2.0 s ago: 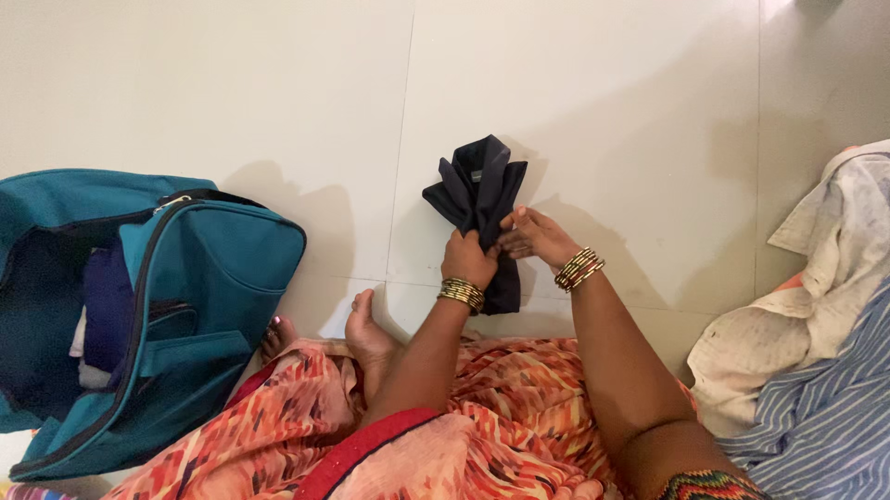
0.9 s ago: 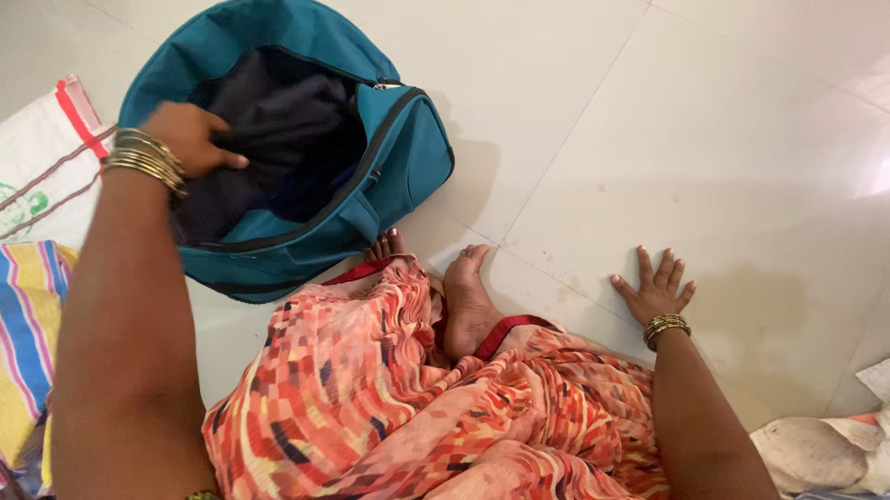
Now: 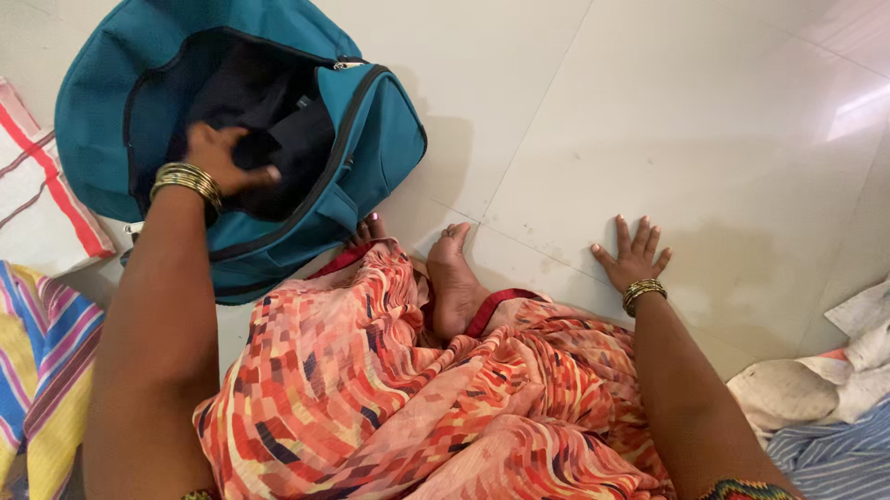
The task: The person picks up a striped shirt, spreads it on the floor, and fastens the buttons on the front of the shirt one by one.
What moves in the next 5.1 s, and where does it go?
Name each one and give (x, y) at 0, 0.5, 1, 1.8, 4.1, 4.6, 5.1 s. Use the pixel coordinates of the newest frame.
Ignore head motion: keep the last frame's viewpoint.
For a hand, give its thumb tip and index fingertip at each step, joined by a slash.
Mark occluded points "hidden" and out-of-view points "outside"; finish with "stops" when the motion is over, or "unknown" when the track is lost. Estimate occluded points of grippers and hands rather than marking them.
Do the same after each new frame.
dark navy folded shirt: (257, 122) (283, 101) stops
blue and white striped shirt: (837, 458) (837, 458) outside outside outside outside outside
left hand: (276, 177)/(241, 133) (307, 176)/(298, 147) (433, 76)/(451, 27) (675, 216)/(666, 206) (723, 285)/(712, 246) outside unknown
right hand: (592, 247)/(621, 218) (614, 267)/(633, 240) (860, 413)/outside (668, 328)/(671, 323) unknown

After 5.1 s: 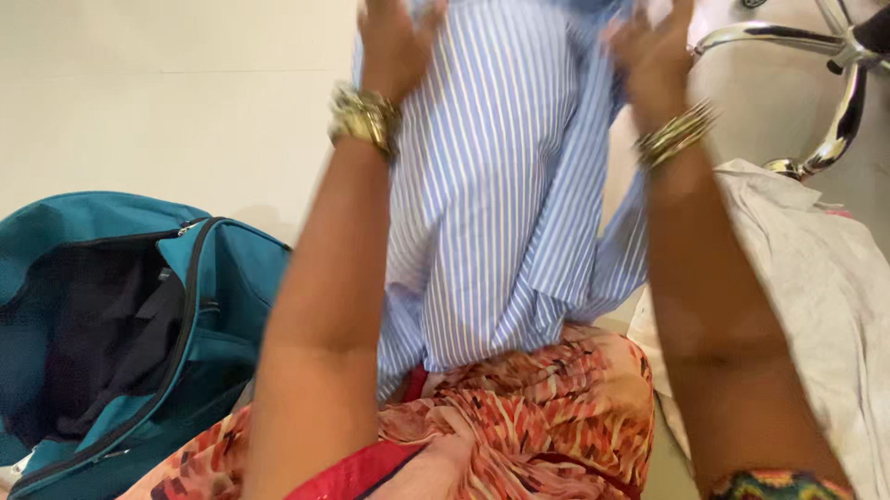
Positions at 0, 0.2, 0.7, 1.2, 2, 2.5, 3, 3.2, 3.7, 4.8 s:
blue and white striped shirt: (494, 194) (481, 226) (480, 242) (471, 238) (471, 222) (461, 207) (466, 190) (468, 189) (468, 207) (487, 258)
right hand: (597, 39)/outside (499, 219)/(517, 165) (592, 223)/(604, 214) (623, 238)/(655, 223) (523, 279)/(510, 270) (499, 290)/(484, 256) (515, 257)/(516, 220) (521, 258)/(524, 219) (536, 264)/(543, 224) (632, 388)/(621, 372)

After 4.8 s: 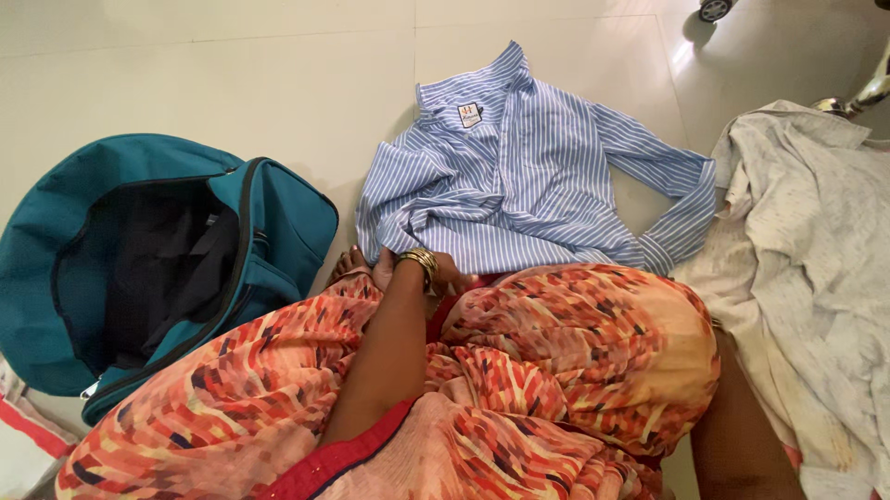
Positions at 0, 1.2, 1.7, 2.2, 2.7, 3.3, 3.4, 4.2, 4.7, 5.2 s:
blue and white striped shirt: (503, 187) (503, 187) (483, 181) (500, 176) (483, 154) (490, 166) (485, 162) (489, 155) (488, 137) (481, 125)
left hand: (472, 283)/(457, 292) (505, 252)/(485, 244) (447, 193)/(433, 187) (479, 213)/(478, 212) (490, 211)/(486, 199) (486, 230)/(488, 220) (483, 232)/(489, 224) (492, 210)/(475, 214) (473, 182)/(453, 180) (478, 168)/(471, 170)
right hand: (634, 331)/(625, 319) (584, 343)/(576, 332) (642, 339)/(638, 329) (599, 232)/(602, 220) (546, 211)/(550, 193) (456, 293)/(446, 287) (461, 292)/(453, 285) (505, 223)/(519, 201) (507, 220)/(510, 201) (511, 227)/(495, 224)

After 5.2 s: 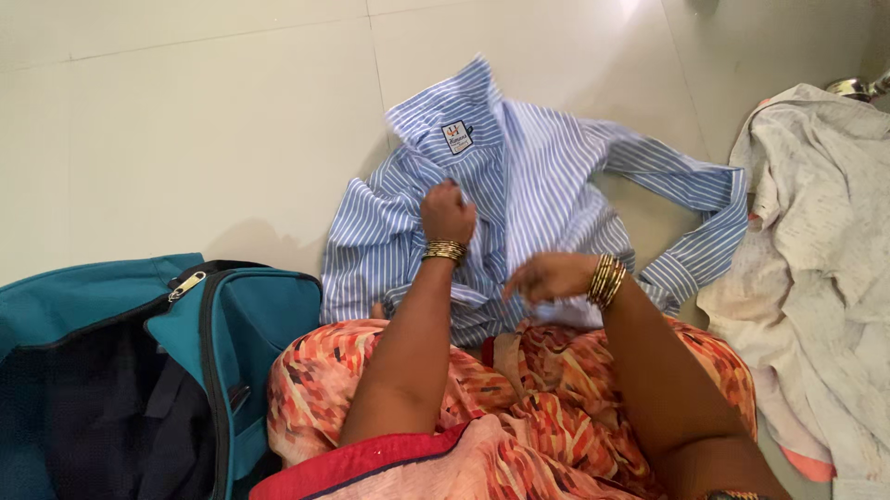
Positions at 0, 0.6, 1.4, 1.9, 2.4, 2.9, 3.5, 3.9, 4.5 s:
blue and white striped shirt: (498, 215) (493, 221) (490, 231) (498, 236) (511, 244) (506, 248) stops
left hand: (468, 204)/(458, 204) (476, 217)/(471, 215) (472, 241)/(468, 236) (487, 234)/(478, 230) (495, 230)/(493, 223) stops
right hand: (525, 296)/(504, 289) (516, 274)/(505, 249) (509, 220)/(502, 210) (514, 220)/(521, 215) (524, 225)/(528, 220) (509, 224)/(519, 206) (507, 222)/(521, 199) stops

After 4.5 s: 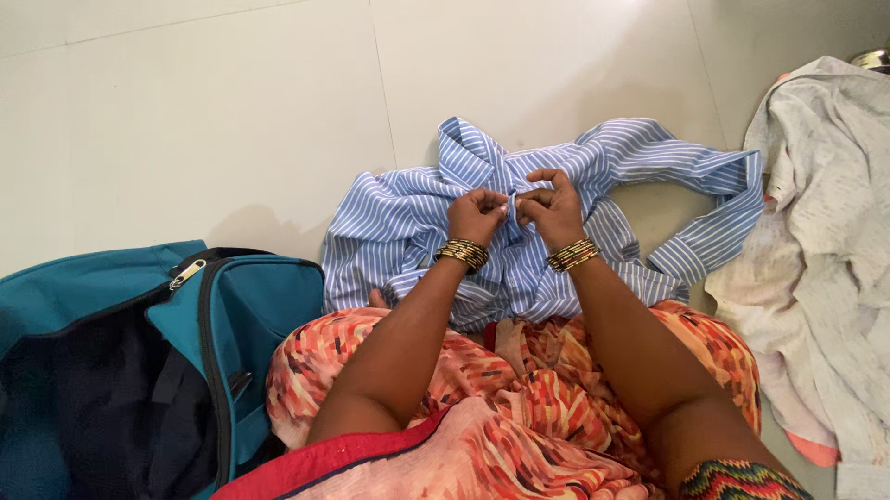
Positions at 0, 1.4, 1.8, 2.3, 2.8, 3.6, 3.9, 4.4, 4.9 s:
blue and white striped shirt: (509, 225) (507, 223) (505, 223) (508, 225) (513, 236) (507, 237) (517, 232) (518, 237) (519, 241)
left hand: (504, 209)/(505, 202) (501, 201)/(485, 191) (499, 203)/(482, 188) (510, 234)/(495, 215) (504, 240)/(502, 231) (490, 227)/(491, 226) (494, 226)/(489, 220) (509, 230)/(502, 227) (510, 221)/(507, 218)
right hand: (520, 203)/(531, 178) (507, 212)/(525, 185) (509, 209)/(526, 183) (522, 206)/(530, 184) (514, 236)/(521, 208) (516, 226)/(513, 218) (531, 210)/(535, 208) (533, 224)/(536, 211) (532, 215)/(554, 190)

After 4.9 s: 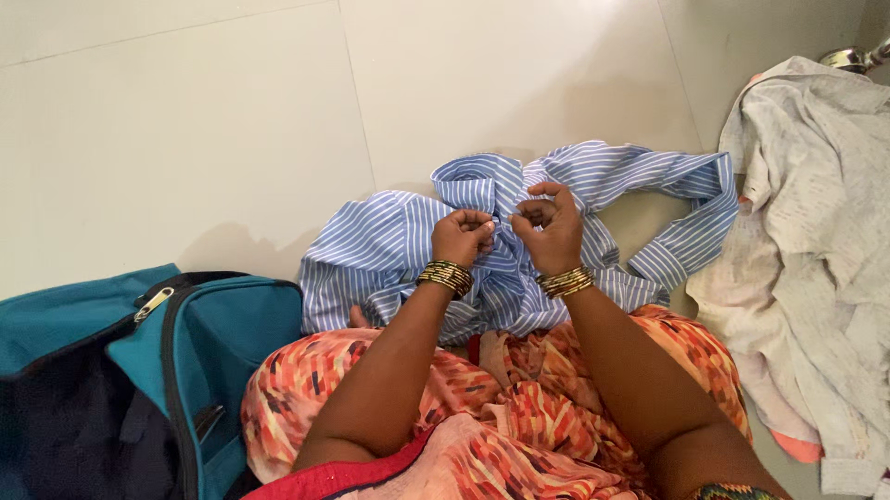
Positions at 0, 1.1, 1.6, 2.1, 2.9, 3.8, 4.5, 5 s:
left hand: (492, 223)/(489, 221) (492, 222)/(488, 219) (492, 223)/(489, 221) (496, 222)/(491, 222) (484, 218)/(473, 203) (492, 216)/(477, 200) (498, 204)/(476, 214) (467, 201)/(472, 211)
right hand: (513, 216)/(533, 191) (503, 228)/(518, 200) (505, 226)/(517, 199) (498, 224)/(516, 196) (494, 230)/(513, 196) (507, 216)/(523, 191) (530, 204)/(547, 177) (534, 204)/(533, 189)

